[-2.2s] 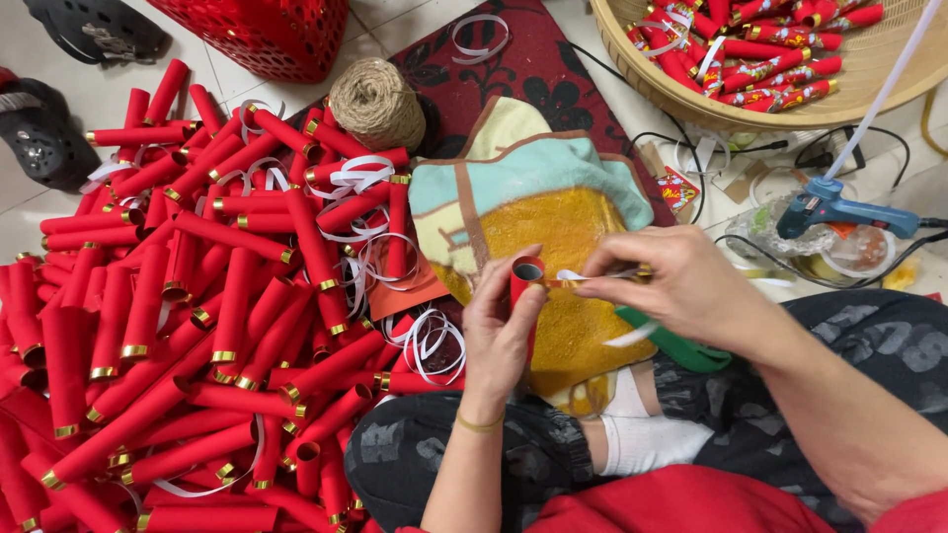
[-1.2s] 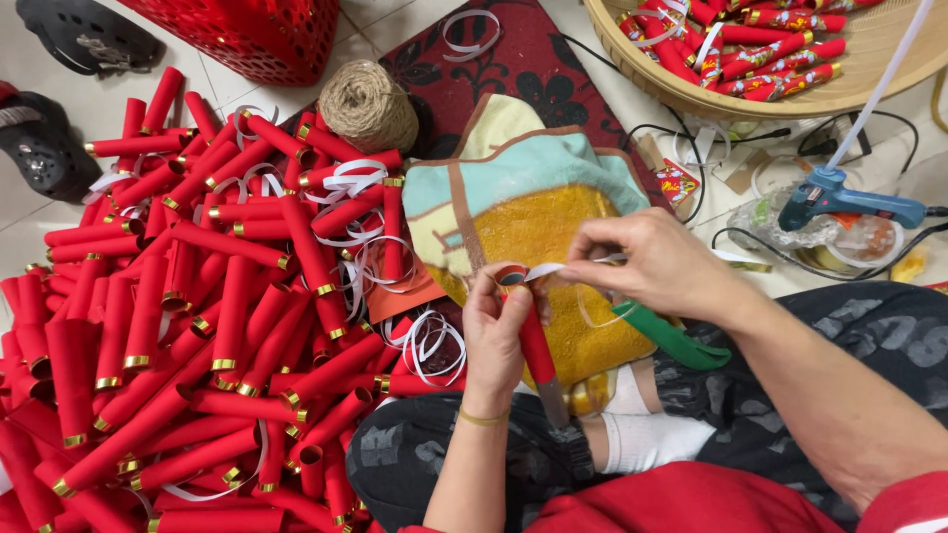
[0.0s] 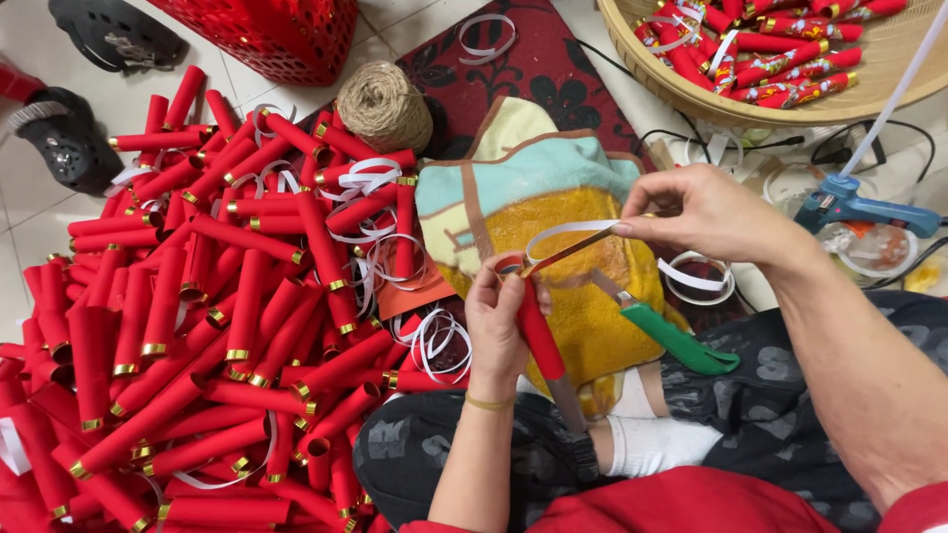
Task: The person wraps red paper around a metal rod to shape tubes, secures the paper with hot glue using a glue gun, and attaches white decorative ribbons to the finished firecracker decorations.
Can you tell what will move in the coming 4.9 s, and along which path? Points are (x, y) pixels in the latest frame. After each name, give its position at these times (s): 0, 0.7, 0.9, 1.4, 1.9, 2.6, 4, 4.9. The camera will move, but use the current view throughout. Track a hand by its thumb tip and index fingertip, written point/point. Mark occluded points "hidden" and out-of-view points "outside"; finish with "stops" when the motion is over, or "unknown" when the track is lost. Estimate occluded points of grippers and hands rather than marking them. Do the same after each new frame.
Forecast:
grey metal rod: (561, 391) (611, 342) (626, 350) (633, 349) (613, 353) (588, 358) (642, 184) (641, 207)
red paper tube with gold trim: (533, 323) (558, 290) (570, 304) (575, 314) (571, 315) (537, 298) hidden hidden
green utility knife: (668, 335) (668, 335) (668, 335) (668, 321) (602, 311) (661, 357) (665, 407) (665, 407)
gold ribbon with white backing: (592, 234) (562, 193) (563, 206) (560, 222) (566, 221) (616, 237) (756, 168) (756, 168)
left hand: (521, 276)/(523, 257) (513, 240)/(498, 211) (532, 261)/(548, 249) (533, 285)/(549, 257) (540, 295)/(558, 260) (500, 234)/(461, 193) (423, 306)/(411, 272) (361, 313)/(364, 305)
right hand: (612, 228)/(630, 239) (580, 193)/(589, 189) (577, 195)/(581, 189) (666, 342)/(655, 295) (619, 333)/(583, 287) (641, 379)/(644, 325) (662, 243)/(674, 193) (667, 262)/(664, 215)

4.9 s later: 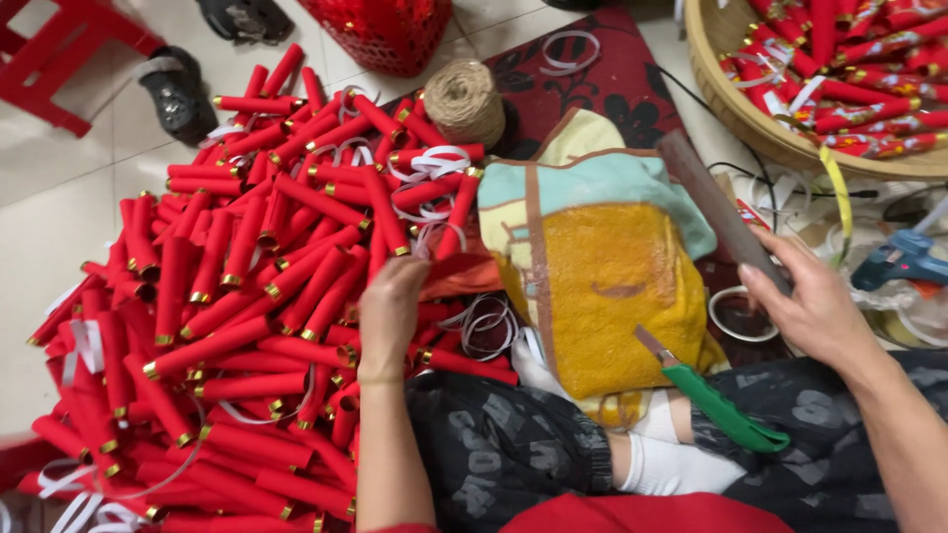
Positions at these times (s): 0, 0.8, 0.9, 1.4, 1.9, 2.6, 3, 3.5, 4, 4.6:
grey metal rod: (726, 216) (627, 270) (640, 270) (682, 269) (680, 269) (746, 268) (751, 278) (677, 277) (695, 278) (678, 284)
red paper sheet for a tube: (459, 275) (603, 239) (600, 242) (608, 245) (604, 253) (605, 268) (608, 280) (600, 278) (604, 279) (592, 285)
blue hot glue gun: (902, 261) (902, 261) (902, 261) (902, 261) (902, 261) (902, 261) (902, 261) (902, 261) outside (638, 247)
left hand: (434, 273)/(438, 267) (608, 280)/(602, 283) (609, 280)/(610, 272) (612, 270)/(622, 263) (609, 270)/(618, 259) (583, 294)/(598, 268) (583, 302)/(579, 277) (619, 312)/(624, 278) (634, 325)/(619, 284) (630, 320)/(615, 287)
right hand: (744, 272)/(747, 228) (679, 277)/(664, 260) (678, 275)/(666, 259) (688, 262)/(685, 266) (686, 262)/(679, 261) (636, 288)/(642, 266) (638, 292)/(645, 274) (672, 280)/(675, 261) outside (656, 292)/(642, 265)

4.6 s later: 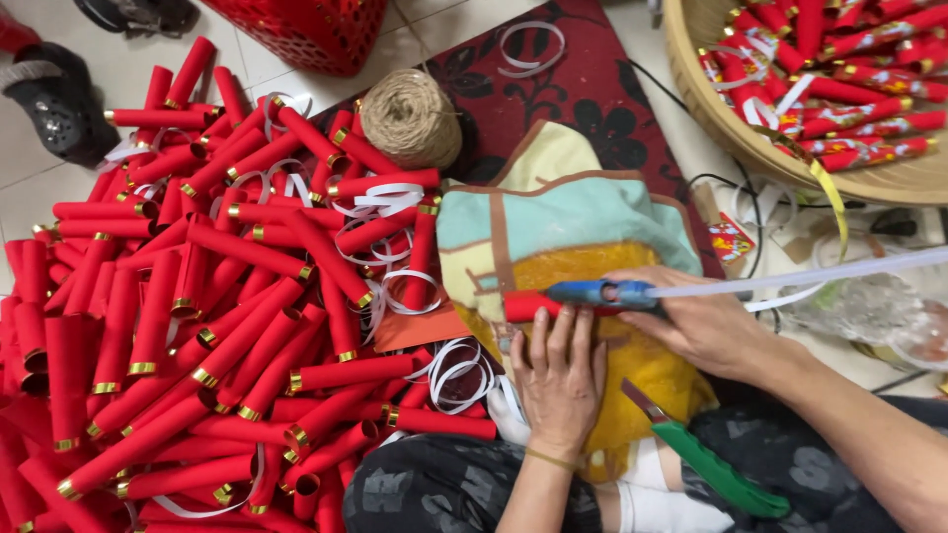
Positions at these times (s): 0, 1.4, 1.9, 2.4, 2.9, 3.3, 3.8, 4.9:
grey metal rod: (652, 303) (664, 293) (668, 300) (717, 301) (671, 368) (631, 428) (639, 447) (609, 465)
red paper sheet for a tube: (560, 306) (573, 299) (569, 307) (570, 309) (681, 336) (549, 341) (604, 374) (568, 387)
blue hot glue gun: (610, 295) (837, 292) (919, 327) outside stops
gold ribbon with white backing: (828, 185) (828, 185) (828, 185) (828, 185) (828, 185) (860, 249) (721, 297) (645, 400)
left hand: (602, 342)/(585, 309) (607, 340)/(584, 301) (598, 338)/(581, 296) (596, 339)/(580, 298) (607, 356)/(574, 315) (551, 327)/(564, 304) (638, 382)/(640, 338) (622, 387)/(603, 352)
right hand: (629, 316)/(613, 283) (852, 325)/(852, 300) (909, 343)/outside (606, 316)/(590, 292) (717, 370)/(704, 332) (791, 141)/(815, 165) (760, 335)/(736, 318) (645, 394)/(633, 393)

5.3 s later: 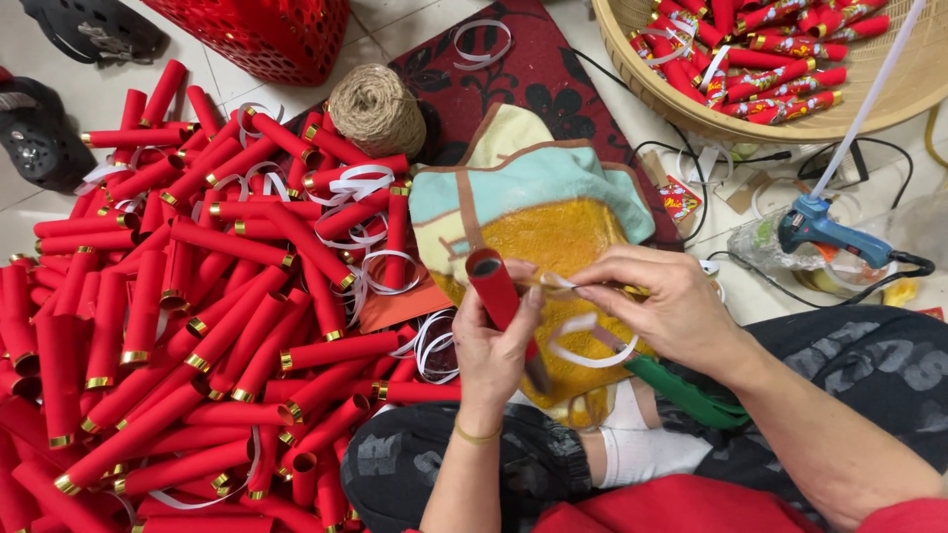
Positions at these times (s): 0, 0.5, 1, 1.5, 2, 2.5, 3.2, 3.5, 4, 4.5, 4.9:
grey metal rod: (536, 373) (528, 376) (520, 379) (513, 382) (554, 408) (562, 394) (563, 383) (567, 393) (593, 347) (613, 362) (616, 365)
red paper sheet for a tube: (501, 301) (537, 288) (539, 282) (527, 308) (546, 336) (541, 330) (532, 318) (540, 333) (536, 295) (557, 323) (559, 329)
green utility knife: (670, 385) (670, 385) (670, 385) (670, 385) (670, 385) (670, 385) (670, 385) (670, 385) (670, 385) (670, 385) (662, 360)
gold ribbon with white backing: (570, 284) (593, 285) (584, 279) (600, 284) (604, 276) (593, 276) (634, 272) (616, 254) (552, 195) (557, 224) (556, 225)
left hand: (537, 285)/(529, 275) (555, 290)/(549, 250) (531, 282)/(548, 249) (526, 280)/(534, 256) (548, 300)/(552, 277) (547, 298)/(540, 272) (512, 278)/(532, 257) (531, 300)/(544, 281) (493, 251)/(487, 233) (518, 286)/(539, 269) (519, 300)/(540, 270)
right hand: (579, 285)/(568, 283) (603, 290)/(591, 286) (586, 285)/(590, 279) (612, 294)/(622, 295) (624, 269)/(636, 279) (614, 279)/(622, 283) (695, 278)/(700, 274) (667, 237)/(678, 243) (575, 181)/(603, 183) (597, 195)/(600, 169) (666, 383)/(641, 337)

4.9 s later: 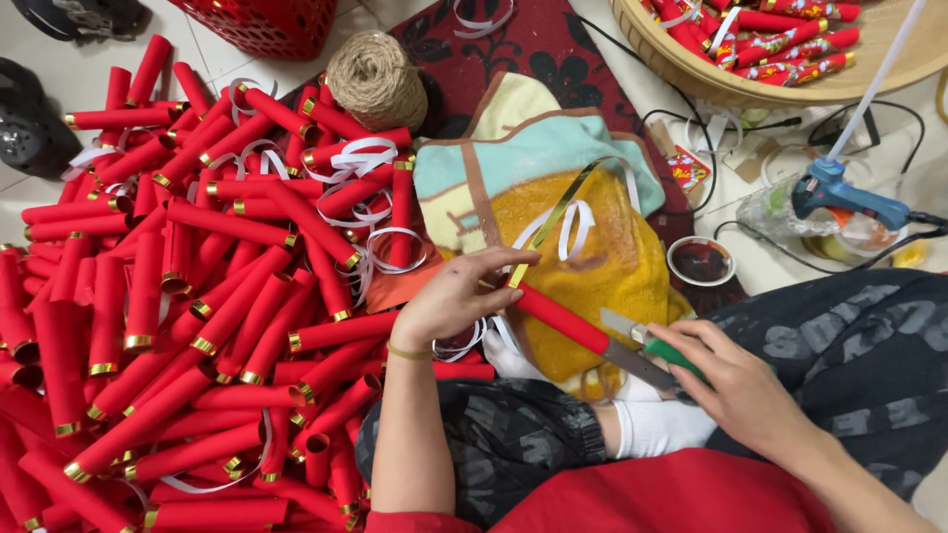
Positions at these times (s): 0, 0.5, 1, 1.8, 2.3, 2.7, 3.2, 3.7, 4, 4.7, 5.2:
grey metal rod: (622, 355) (620, 356) (618, 358) (587, 340) (587, 274) (693, 164) (679, 135) (559, 263) (607, 257) (613, 261) (670, 262)
red paper sheet for a tube: (560, 318) (554, 320) (559, 306) (100, 334) (70, 290) stops
red paper sheet for a tube: hidden hidden hidden hidden (395, 286) (400, 289) (454, 248) (529, 240) (535, 241) (537, 258) (537, 280)
green utility knife: (670, 349) (571, 310) (651, 321) (652, 356) stops
gold ribbon with white backing: (555, 212) (562, 209) (599, 243) (599, 243) (599, 243) (668, 194) (679, 205) stops
left hand: (521, 291)/(541, 259) (522, 298)/(545, 255) (526, 276)/(515, 221) (203, 359)/(242, 328) (392, 301)/(394, 298) (392, 316)/(403, 305) (443, 305)/(451, 296) (537, 285)/(536, 284) (542, 274)/(551, 258) (541, 282)/(547, 266) (519, 305)/(514, 279)
right hand: (671, 371)/(646, 325) (593, 327)/(558, 288) (647, 340)/(640, 294) (626, 392)/(614, 343) (624, 331)/(621, 281) (708, 214)/(708, 168) (711, 211)/(721, 153) (609, 264)/(592, 249) (616, 253)/(610, 242) (610, 262)/(611, 255) (573, 289)/(573, 267)

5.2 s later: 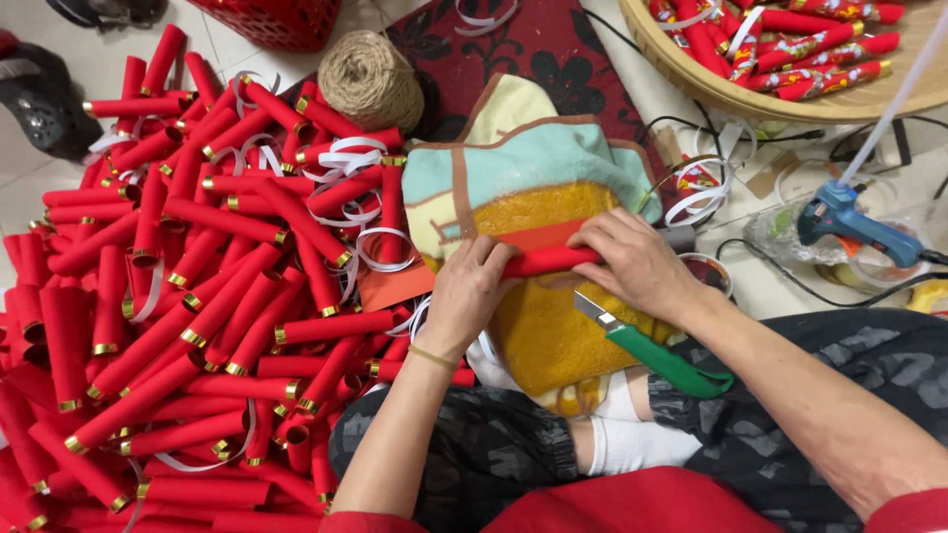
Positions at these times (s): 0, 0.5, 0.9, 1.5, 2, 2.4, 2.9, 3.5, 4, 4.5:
grey metal rod: (674, 240) (643, 245) (614, 251) (614, 240) (656, 204) (640, 213) (622, 224) (624, 252) (688, 285) (657, 342)
red paper sheet for a tube: (536, 253) (548, 259) (528, 260) (533, 252) (503, 247) (524, 235) (539, 238) (534, 263) (544, 280) (604, 316)
blue hot glue gun: (853, 224) (853, 224) (835, 234) (727, 234) (503, 206) (616, 217) (734, 221) (863, 253) (866, 276) (866, 276)
left hand: (517, 278)/(513, 250) (527, 286)/(524, 260) (555, 295)/(532, 261) (551, 288)/(533, 258) (540, 269)/(534, 248) (539, 268)/(530, 241) (553, 273)/(536, 244) (548, 287)/(530, 250) (544, 297)/(492, 263) (586, 324)/(566, 281)
right hand: (573, 265)/(573, 241) (575, 268)/(575, 248) (827, 257)/(863, 229) (754, 276)/(751, 275) (547, 255)/(529, 218) (648, 250)/(629, 214) (753, 252)/(738, 213) (850, 285)/(893, 258) (584, 288)/(567, 264) (654, 334)/(639, 301)

